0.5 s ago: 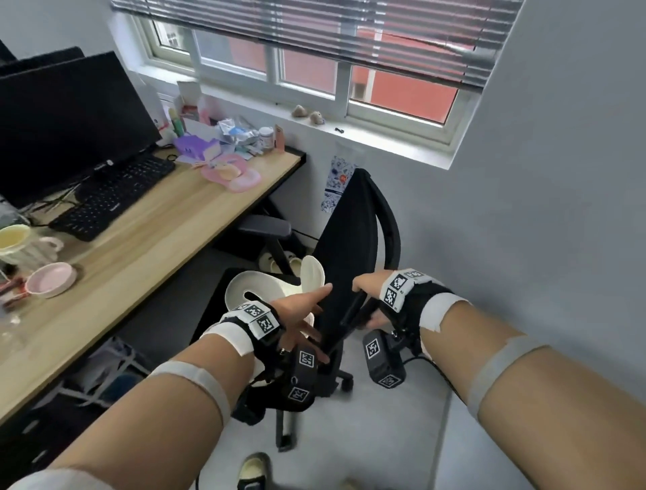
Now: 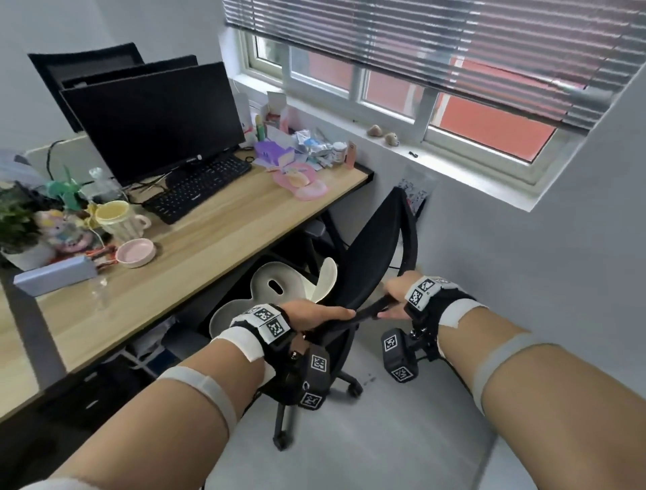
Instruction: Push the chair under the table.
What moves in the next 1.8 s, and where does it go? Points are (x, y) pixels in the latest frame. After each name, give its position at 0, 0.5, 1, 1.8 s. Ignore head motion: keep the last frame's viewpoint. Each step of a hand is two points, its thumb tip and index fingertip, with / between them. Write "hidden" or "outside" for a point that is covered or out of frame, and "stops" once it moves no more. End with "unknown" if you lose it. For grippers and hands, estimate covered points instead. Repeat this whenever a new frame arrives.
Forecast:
black mesh office chair: (345, 293) (308, 296) (325, 272) (289, 243)
left hand: (359, 318)/(339, 332) (291, 295)/(286, 292) (250, 258)/(251, 290) (207, 222)/(219, 248)
right hand: (368, 293)/(387, 307) (356, 223)/(373, 239) (352, 222)/(350, 230) (318, 207)/(319, 217)

